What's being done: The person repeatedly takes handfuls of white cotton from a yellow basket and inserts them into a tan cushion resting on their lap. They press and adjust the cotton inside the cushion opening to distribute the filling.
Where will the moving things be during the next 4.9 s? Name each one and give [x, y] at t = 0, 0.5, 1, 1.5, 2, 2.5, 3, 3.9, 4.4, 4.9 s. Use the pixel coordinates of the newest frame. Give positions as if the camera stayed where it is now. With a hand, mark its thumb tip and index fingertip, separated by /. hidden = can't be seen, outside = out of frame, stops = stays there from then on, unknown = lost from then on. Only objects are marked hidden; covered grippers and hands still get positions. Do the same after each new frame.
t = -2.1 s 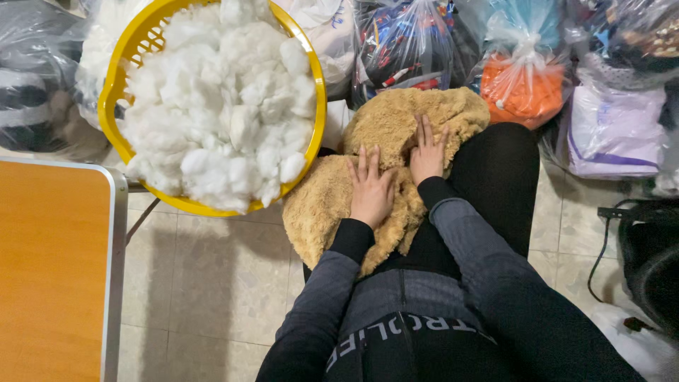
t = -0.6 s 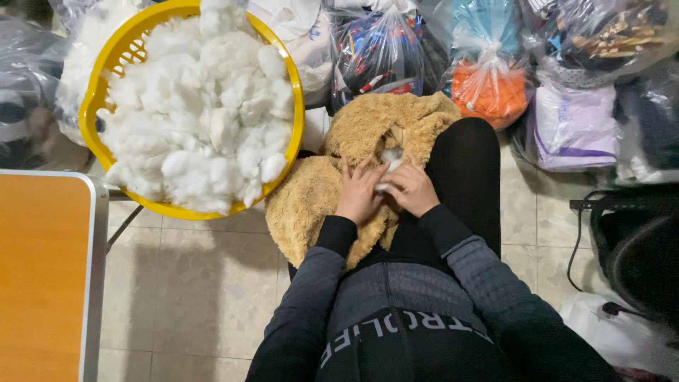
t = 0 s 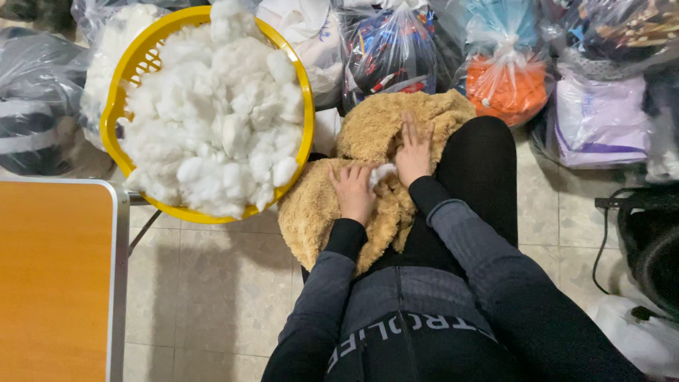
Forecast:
tan plush cushion cover: [373, 172] [372, 174] [371, 175] [371, 176] [374, 180] [378, 191] stops
white cotton clump: [381, 174] [385, 179] [384, 179] [390, 170] [387, 178] [304, 159] [279, 132] [281, 125] hidden hidden
left hand: [369, 185]/[376, 167] [374, 188]/[380, 172] [370, 188]/[379, 173] [374, 185]/[377, 163] [380, 184]/[383, 164] [301, 173]/[293, 152] [295, 158]/[294, 136] [304, 141]/[300, 134] [310, 158]/[297, 137] [326, 131]/[293, 101]
right hand: [403, 152]/[408, 148] [402, 158]/[403, 137] [407, 156]/[406, 142] [414, 187]/[402, 168] [399, 195]/[400, 153] [328, 172]/[311, 144] [310, 141]/[304, 130] [306, 128]/[310, 94] [328, 142]/[325, 111] [345, 154]/[347, 113]

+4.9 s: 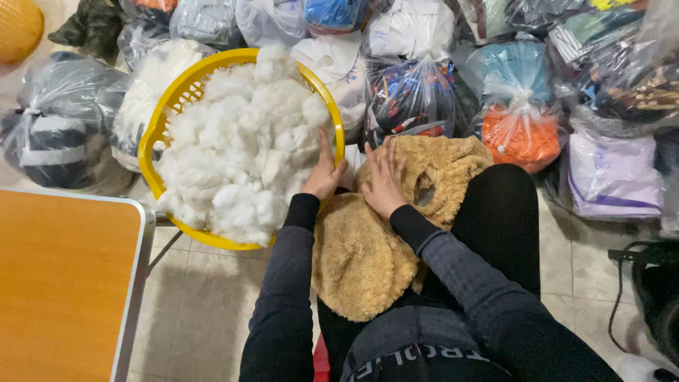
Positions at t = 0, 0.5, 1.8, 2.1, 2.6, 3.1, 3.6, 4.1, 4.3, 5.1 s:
left hand: [347, 160]/[317, 129] [317, 155]/[314, 127] [281, 171]/[254, 161] [288, 174]/[264, 169] [293, 179]/[256, 183] [291, 192]/[269, 171] [282, 183]/[265, 172] [226, 168]/[189, 151] [213, 142]/[164, 121] [272, 174]/[250, 160]
right hand: [363, 183]/[369, 144] [359, 186]/[363, 150] [286, 179]/[270, 151] [293, 187]/[288, 159] [295, 198]/[293, 182] [260, 167]/[261, 154] [283, 197]/[252, 147] [264, 177]/[248, 104] [238, 158]/[238, 92] [282, 139]/[280, 131]

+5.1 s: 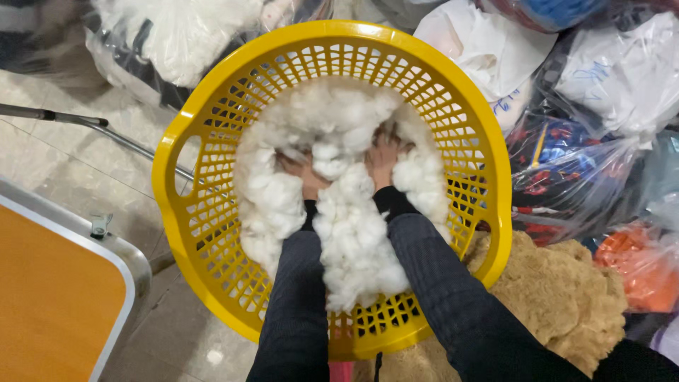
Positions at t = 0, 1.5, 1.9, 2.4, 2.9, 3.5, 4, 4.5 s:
left hand: [335, 188]/[313, 158] [407, 289]/[403, 256] [410, 301]/[413, 274] [419, 342]/[410, 278] [393, 289]/[388, 249] [418, 324]/[400, 266] [408, 311]/[399, 257] [461, 372]/[469, 351]
right hand: [365, 151]/[366, 139] [407, 321]/[416, 268] [419, 311]/[426, 260] [432, 305]/[447, 257] [418, 269]/[400, 246] [419, 252]/[397, 228] [420, 298]/[408, 246] outside/[560, 371]

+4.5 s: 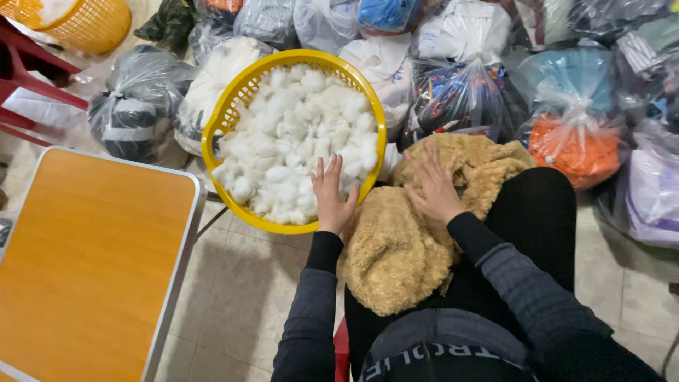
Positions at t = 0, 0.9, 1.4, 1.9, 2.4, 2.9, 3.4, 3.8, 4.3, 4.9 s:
white cotton clump: hidden hidden hidden hidden hidden hidden [462, 192] [451, 215] [445, 208] [440, 208]
left hand: [357, 185]/[339, 155] [445, 223]/[435, 197] [444, 223]/[438, 203] [446, 220]/[439, 204] [446, 222]/[439, 204] [443, 221]/[437, 203] [441, 218]/[436, 198] [449, 220]/[454, 200] [429, 217]/[434, 206] [431, 214]/[433, 203]
right hand: [406, 187]/[408, 151] [462, 208]/[477, 197] [466, 195]/[471, 194] [460, 184]/[464, 169] [458, 193]/[464, 172] [460, 186]/[465, 168] [478, 200]/[474, 199] [455, 214]/[451, 206] [468, 203]/[461, 189] [465, 205]/[461, 198]

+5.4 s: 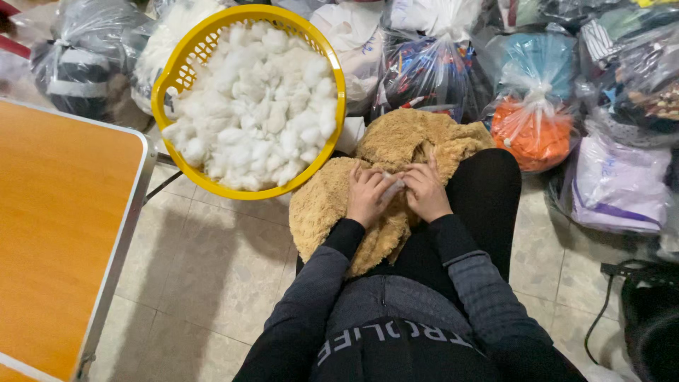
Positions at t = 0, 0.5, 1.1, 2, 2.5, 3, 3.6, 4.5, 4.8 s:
tan plush cushion cover: [384, 187] [387, 187] [377, 178] [380, 179] [380, 179] [382, 183] [379, 180] stops
white cotton clump: [392, 188] [247, 131] hidden hidden hidden hidden hidden hidden hidden
white cotton clump: hidden hidden hidden hidden hidden hidden [419, 163] [398, 170] [396, 166]
left hand: [395, 186]/[400, 171] [299, 130]/[246, 124] [397, 176]/[398, 154] [394, 178]/[393, 157] [394, 179]/[395, 156] [392, 181]/[394, 160] [391, 180]/[390, 157] [389, 181]/[395, 159] [385, 174]/[385, 159]
right hand: [410, 186]/[404, 181] [412, 174]/[410, 165] [426, 156]/[423, 153] [424, 157]/[432, 148] [420, 160]/[430, 138] [422, 173]/[439, 148] [428, 167]/[428, 159] [412, 177]/[404, 166] [411, 176]/[411, 155]

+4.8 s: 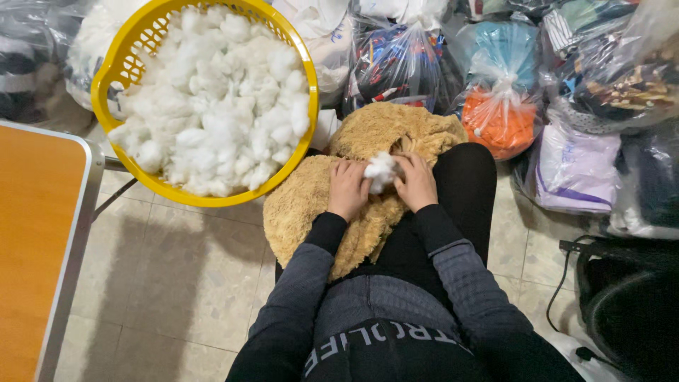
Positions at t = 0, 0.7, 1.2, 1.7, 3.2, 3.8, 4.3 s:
white cotton clump: [381, 171] [378, 174] [336, 153] [197, 80] stops
white cotton clump: hidden hidden hidden hidden hidden [402, 167] [393, 157]
left hand: [370, 179]/[370, 164] [367, 187]/[376, 164] [326, 178]/[323, 152] [324, 144]/[274, 125] [371, 185]/[379, 159] [374, 183]/[378, 158] [385, 179]/[382, 153]
right hand: [396, 180]/[395, 159] [393, 178]/[390, 169] [389, 172]/[389, 164] [396, 169]/[394, 164] [405, 184]/[413, 176] [409, 170]/[405, 170] [410, 174]/[396, 169]

